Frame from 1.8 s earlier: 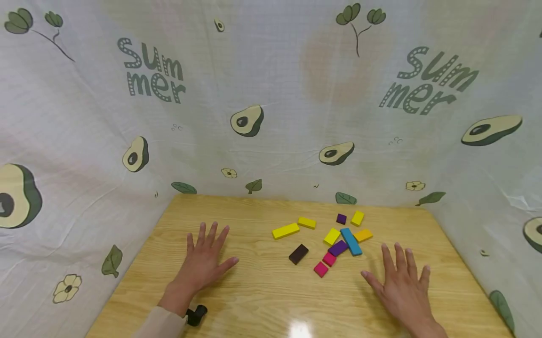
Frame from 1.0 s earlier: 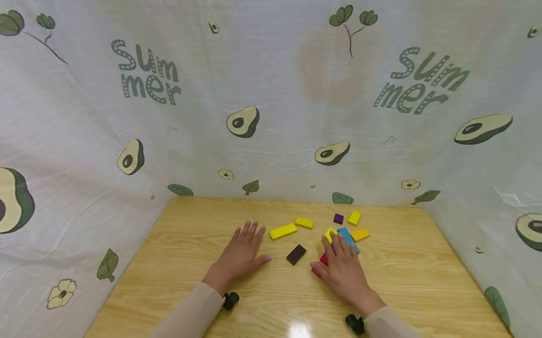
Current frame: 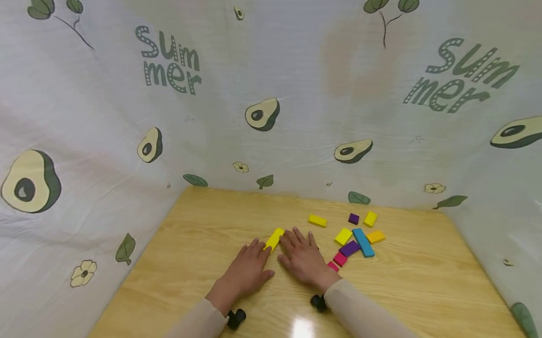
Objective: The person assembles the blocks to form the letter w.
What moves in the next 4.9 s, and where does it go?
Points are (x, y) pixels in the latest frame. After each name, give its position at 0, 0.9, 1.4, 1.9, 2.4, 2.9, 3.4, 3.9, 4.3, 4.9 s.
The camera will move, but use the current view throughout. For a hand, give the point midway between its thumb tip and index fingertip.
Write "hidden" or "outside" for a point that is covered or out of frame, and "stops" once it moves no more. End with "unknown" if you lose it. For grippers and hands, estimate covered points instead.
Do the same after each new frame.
long yellow block: (274, 240) (256, 265) (256, 267) stops
medium yellow block: (318, 220) (318, 220) (318, 220) (318, 220) (318, 220) (316, 220) (315, 220) (307, 224) (296, 223) (296, 223)
left hand: (274, 264) (259, 275) (257, 278) (258, 281) stops
right hand: (280, 249) (265, 271) (280, 263) (303, 241) (324, 216) (321, 219) (321, 223) (311, 224) (302, 219) (301, 227)

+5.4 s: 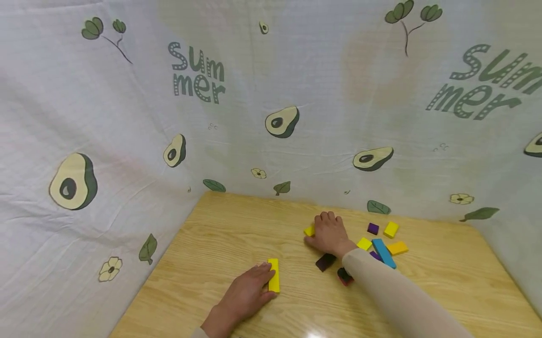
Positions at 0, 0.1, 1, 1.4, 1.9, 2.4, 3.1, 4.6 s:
medium yellow block: (310, 230) (311, 229) (283, 236) (277, 240) (273, 245) stops
right hand: (315, 234) (316, 235) (286, 239) (279, 244) (275, 248) stops

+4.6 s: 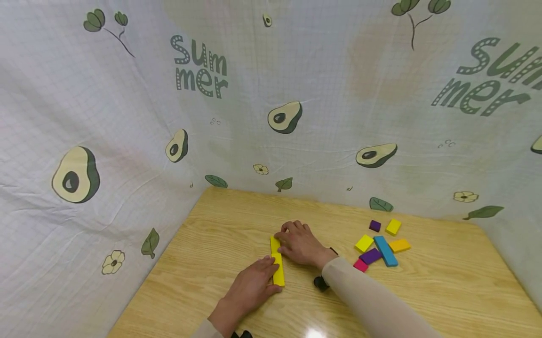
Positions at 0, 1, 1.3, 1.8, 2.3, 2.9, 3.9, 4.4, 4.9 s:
right hand: (278, 247) (278, 245) (282, 242) (292, 242) (306, 242) (326, 248) (348, 270) (352, 274) (351, 277)

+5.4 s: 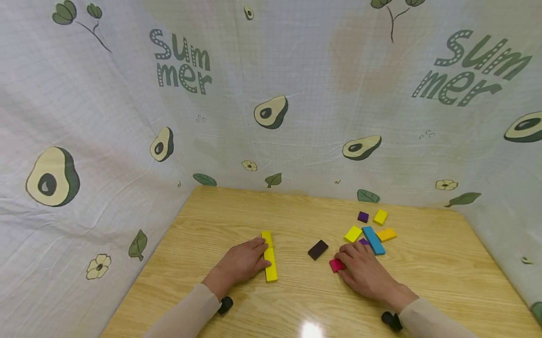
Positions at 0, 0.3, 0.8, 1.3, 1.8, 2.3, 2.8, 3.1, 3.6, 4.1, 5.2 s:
pink square block: (336, 266) (332, 267) (317, 271) (293, 280) (287, 284) stops
right hand: (340, 269) (336, 271) (320, 275) (296, 286) (292, 289) (288, 290) (287, 290) (287, 290) (295, 285) (326, 255) (323, 256)

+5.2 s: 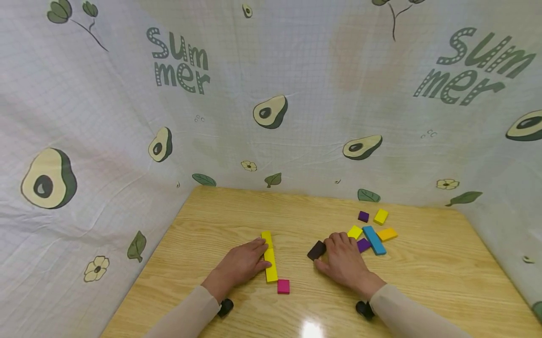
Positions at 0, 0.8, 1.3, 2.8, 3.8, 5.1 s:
dark brown block: (317, 251) (302, 266) (298, 271) stops
right hand: (324, 256) (308, 272) (303, 276) (302, 277) (306, 275) (361, 243)

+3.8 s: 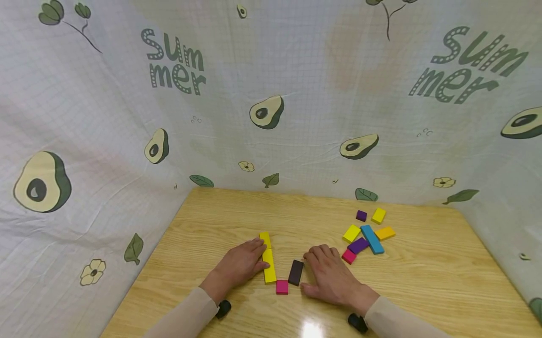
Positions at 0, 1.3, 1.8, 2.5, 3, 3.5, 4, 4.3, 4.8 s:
short yellow block: (351, 233) (351, 233) (351, 233) (350, 232) (333, 234) (319, 238) (311, 242) (310, 243) (308, 244)
right hand: (304, 275) (359, 243) (356, 233) (355, 236) (339, 238) (323, 241) (315, 247) stops

